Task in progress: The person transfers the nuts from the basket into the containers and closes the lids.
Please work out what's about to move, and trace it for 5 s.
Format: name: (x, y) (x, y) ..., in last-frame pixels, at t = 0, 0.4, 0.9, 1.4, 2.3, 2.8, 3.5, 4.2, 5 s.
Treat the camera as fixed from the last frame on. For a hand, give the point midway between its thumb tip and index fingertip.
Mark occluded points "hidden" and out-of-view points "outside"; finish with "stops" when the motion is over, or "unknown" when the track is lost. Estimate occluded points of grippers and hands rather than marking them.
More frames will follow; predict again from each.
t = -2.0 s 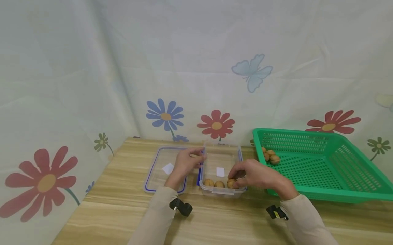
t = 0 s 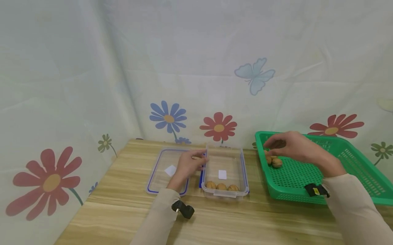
light brown walnut: (277, 163) (277, 163) (277, 163) (277, 163) (278, 165) (275, 157) (271, 144) (262, 142) (238, 150)
right hand: (260, 150) (268, 145) (269, 150) (270, 158) (270, 161) (268, 153) (265, 142) (255, 140) (234, 147)

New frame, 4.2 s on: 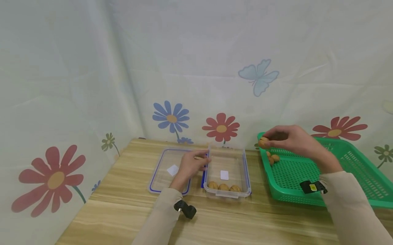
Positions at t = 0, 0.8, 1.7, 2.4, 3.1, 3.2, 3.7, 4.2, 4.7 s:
light brown walnut: (265, 143) (241, 150) (221, 164) (215, 174) (213, 178) stops
right hand: (258, 141) (237, 148) (217, 161) (210, 172) (209, 175) (208, 176) (208, 176) (212, 170) (220, 162)

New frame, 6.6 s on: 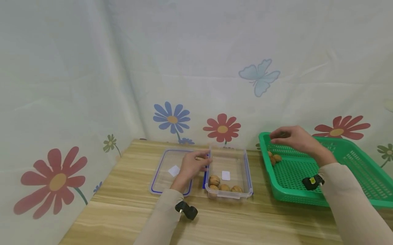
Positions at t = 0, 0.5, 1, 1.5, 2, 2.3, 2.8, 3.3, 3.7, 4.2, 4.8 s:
light brown walnut: (277, 159) (277, 159) (277, 159) (276, 158) (278, 160) (280, 162) (280, 154) (275, 145) (268, 140) (257, 143) (244, 149)
right hand: (264, 138) (268, 143) (270, 148) (270, 154) (271, 158) (272, 160) (272, 151) (267, 143) (260, 139) (249, 142) (238, 148)

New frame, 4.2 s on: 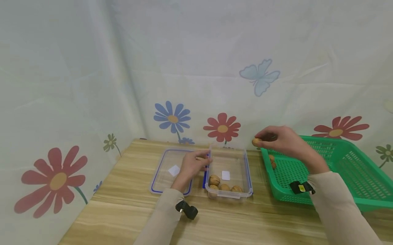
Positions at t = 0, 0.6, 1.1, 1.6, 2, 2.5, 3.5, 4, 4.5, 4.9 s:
light brown walnut: (257, 142) (244, 149) (235, 156) (229, 162) (224, 169) (223, 175) (224, 180) stops
right hand: (249, 141) (238, 147) (230, 155) (224, 159) (219, 168) (218, 173) (218, 178) (219, 177) (227, 163) (245, 152)

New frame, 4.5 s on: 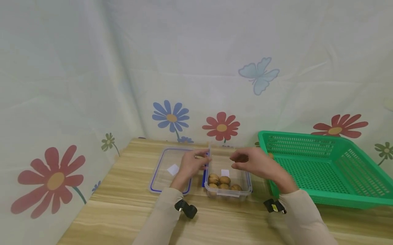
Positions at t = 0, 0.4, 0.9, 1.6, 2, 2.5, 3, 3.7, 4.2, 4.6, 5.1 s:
darker brown walnut: (273, 163) (273, 163) (273, 163) (273, 163) (273, 163) (273, 163) (274, 163) (274, 165) (275, 160) (275, 152) (272, 145)
right hand: (226, 162) (245, 150) (258, 142) (267, 139) (267, 147) (266, 154) (265, 159) (266, 162) (267, 157) (269, 148) (266, 142)

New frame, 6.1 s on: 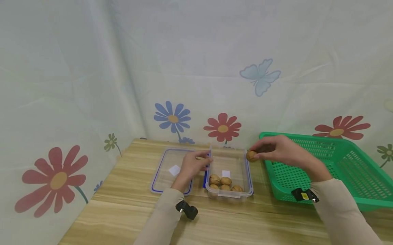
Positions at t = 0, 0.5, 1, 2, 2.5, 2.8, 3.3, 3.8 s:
darker brown walnut: (252, 156) (244, 165) (240, 173) (238, 178) stops
right hand: (247, 154) (239, 163) (234, 171) (231, 176) (231, 178) (231, 178) (234, 172) (240, 162)

